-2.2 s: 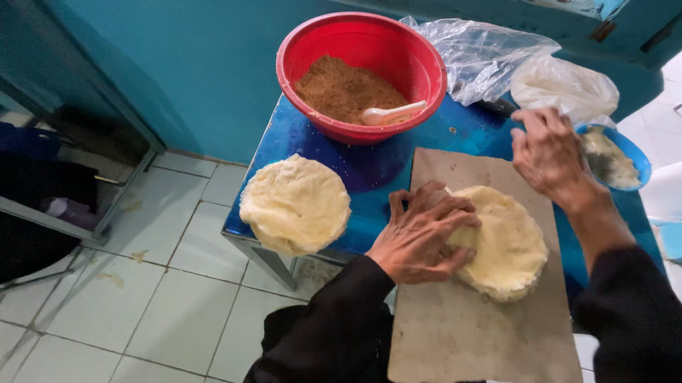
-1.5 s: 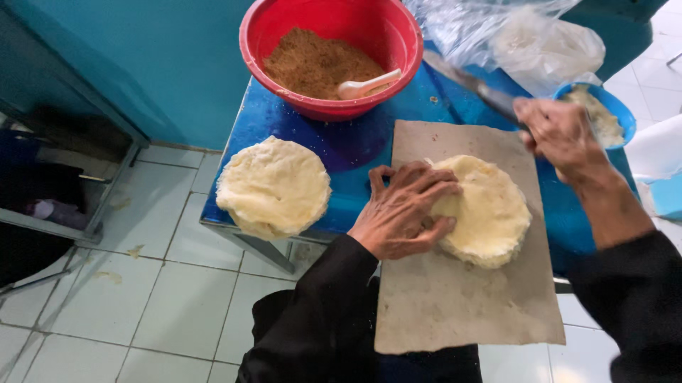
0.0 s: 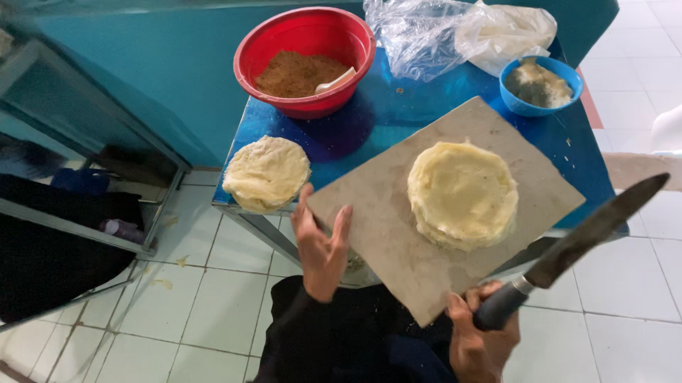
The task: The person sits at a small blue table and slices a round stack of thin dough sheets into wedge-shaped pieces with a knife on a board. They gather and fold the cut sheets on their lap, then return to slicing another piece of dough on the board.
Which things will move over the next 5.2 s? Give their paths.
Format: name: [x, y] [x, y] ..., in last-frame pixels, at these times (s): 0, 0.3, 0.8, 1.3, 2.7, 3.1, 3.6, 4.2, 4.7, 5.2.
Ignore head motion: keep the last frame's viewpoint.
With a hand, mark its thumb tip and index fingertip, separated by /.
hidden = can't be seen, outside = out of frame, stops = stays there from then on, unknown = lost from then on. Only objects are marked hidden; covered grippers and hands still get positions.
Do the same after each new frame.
black-handled kitchen knife: [559, 259] [526, 237] [563, 218] [491, 200] [489, 205] [485, 215] [492, 208] [486, 219] [491, 205] [485, 203]
beige rectangular cutting board: [448, 204] [456, 195] [464, 187] stops
round stack of thin dough sheets: [462, 195] [469, 185] [469, 177] [476, 178] [471, 180] stops
left hand: [345, 208]/[315, 187] [360, 176]/[332, 148] [411, 168]/[410, 140] [458, 206]/[455, 167] [442, 204]/[431, 170] [437, 203]/[446, 171] [435, 204]/[446, 176] [430, 194]/[417, 143] [454, 235]/[450, 173] [458, 231]/[453, 177]
right hand: [450, 302]/[484, 290] [430, 281]/[458, 275] [548, 285]/[572, 268] [511, 252]/[519, 211] [502, 263]/[505, 223] [492, 279]/[486, 228] [497, 267]/[502, 222] [491, 280]/[488, 232] [497, 263]/[504, 222] [503, 261]/[507, 220]

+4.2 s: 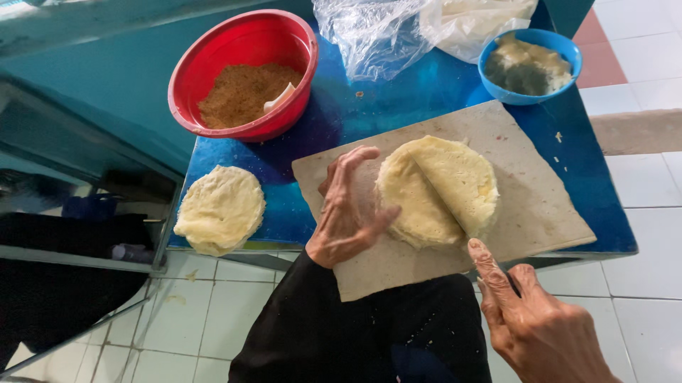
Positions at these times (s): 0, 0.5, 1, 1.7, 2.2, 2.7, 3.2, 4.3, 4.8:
black-handled kitchen knife: [465, 232] [471, 220] [469, 216] [475, 216] [475, 215] [478, 219] [479, 216] [475, 208] [467, 209]
left hand: [399, 210]/[377, 152] [434, 251]/[422, 179] [438, 246]/[426, 183] [439, 248]/[426, 183] [438, 249]/[425, 186] [443, 241]/[432, 191] [436, 229]/[421, 181] [433, 229]/[422, 188] [452, 214]/[439, 193]
right hand: [485, 294]/[475, 240] [487, 278]/[490, 231] [493, 275]/[493, 227] [500, 277]/[499, 227] [500, 277]/[497, 228] [506, 281]/[499, 228] [508, 279]/[503, 225] [507, 272]/[491, 215] [489, 271]/[481, 215]

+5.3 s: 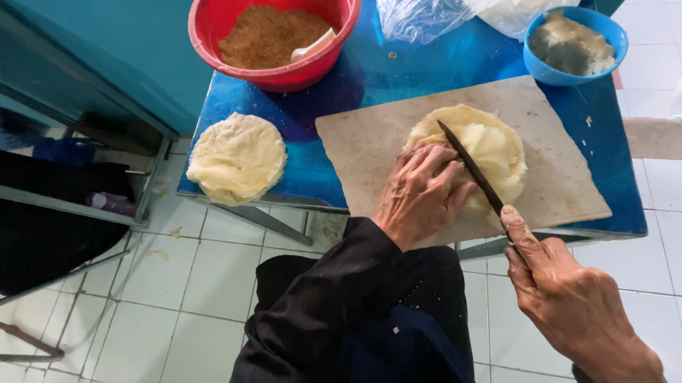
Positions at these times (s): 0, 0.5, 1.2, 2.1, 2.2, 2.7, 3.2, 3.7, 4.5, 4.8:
black-handled kitchen knife: [492, 198] [486, 186] [483, 172] [491, 174] [482, 172] [470, 160] [481, 163] [488, 168] [464, 143] [464, 141]
beige rectangular cutting board: [461, 163] [454, 157] [456, 154] [456, 154] [456, 154] [456, 154] [456, 154] [456, 154] [440, 131] [441, 134]
round stack of thin dough sheets: [466, 157] [459, 151] [463, 146] [466, 151] [467, 150] [463, 148] [466, 148] [467, 148] [452, 123] [450, 124]
left hand: [467, 187]/[459, 168] [458, 180]/[436, 140] [447, 169]/[430, 131] [451, 171]/[429, 129] [452, 173]/[429, 129] [451, 173]/[430, 132] [458, 169]/[433, 126] [456, 170]/[433, 124] [436, 142]/[429, 96] [456, 154]/[441, 114]
right hand: [502, 262]/[505, 205] [504, 244]/[503, 194] [503, 229]/[501, 177] [521, 228]/[505, 176] [516, 230]/[502, 182] [507, 219]/[492, 172] [517, 217]/[498, 168] [522, 225]/[508, 175] [475, 189]/[474, 140] [475, 191]/[477, 143]

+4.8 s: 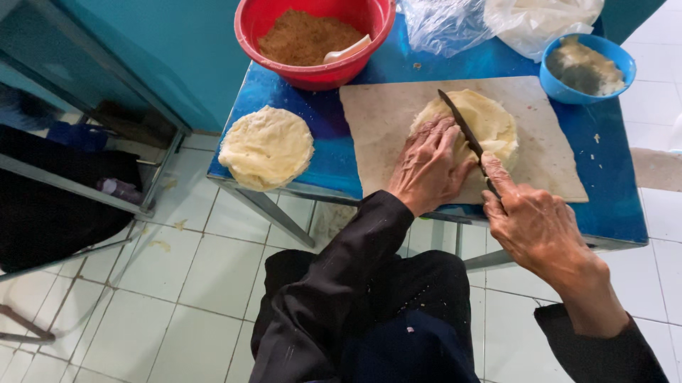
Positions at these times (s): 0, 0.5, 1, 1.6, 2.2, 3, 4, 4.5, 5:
black-handled kitchen knife: [478, 152] [494, 182] [485, 175] [488, 177] [506, 215] [510, 222] [524, 242] [527, 230] [531, 231]
right hand: [486, 199]/[490, 154] [503, 240]/[509, 191] [493, 232]/[500, 182] [495, 233]/[504, 183] [517, 281]/[524, 228] [519, 290]/[526, 237] [533, 309]/[540, 254] [540, 298]/[547, 246] [541, 298]/[552, 245]

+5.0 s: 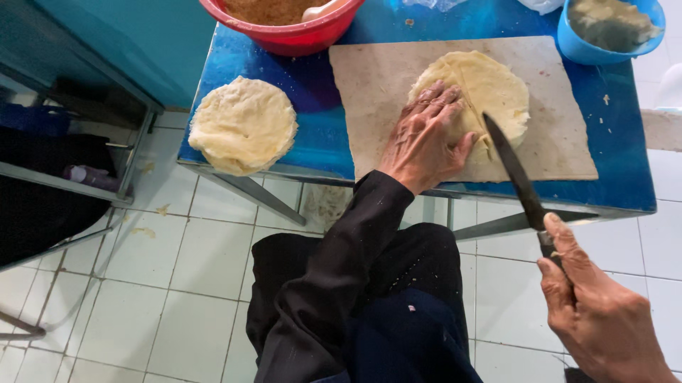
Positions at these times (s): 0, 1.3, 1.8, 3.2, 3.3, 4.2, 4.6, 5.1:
black-handled kitchen knife: [531, 202] [498, 154] [503, 157] [518, 185] [519, 180] [495, 131] [488, 126] [485, 125]
left hand: [468, 137]/[457, 97] [472, 141]/[461, 103] [474, 139]/[463, 101] [471, 140]/[459, 99] [471, 139]/[458, 95] [471, 140]/[454, 102] [469, 139]/[454, 93] [456, 118]/[438, 68]
right hand: [540, 270]/[553, 216] [516, 218]/[523, 165] [516, 222]/[520, 167] [537, 248]/[545, 195] [537, 243]/[545, 191] [508, 173]/[511, 128] [499, 170]/[501, 127] [499, 171]/[500, 122]

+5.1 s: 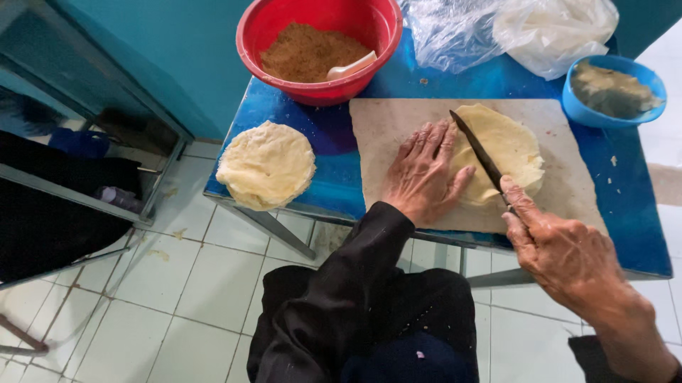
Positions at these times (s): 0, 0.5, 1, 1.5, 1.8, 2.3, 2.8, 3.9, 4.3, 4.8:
black-handled kitchen knife: [496, 178] [499, 177] [502, 174] [499, 174] [515, 202] [516, 194] [520, 199] [517, 183] [512, 180] [507, 173]
left hand: [468, 170]/[451, 124] [475, 181]/[459, 134] [477, 178]/[459, 131] [474, 172]/[456, 126] stops
right hand: [510, 223]/[510, 176] [513, 225]/[513, 181] [519, 227]/[517, 185] [513, 220]/[512, 178] [530, 264]/[531, 215] [532, 249]/[534, 203] [537, 250]/[539, 204] [533, 230]/[534, 188] [527, 229]/[524, 184] [523, 226]/[520, 186]

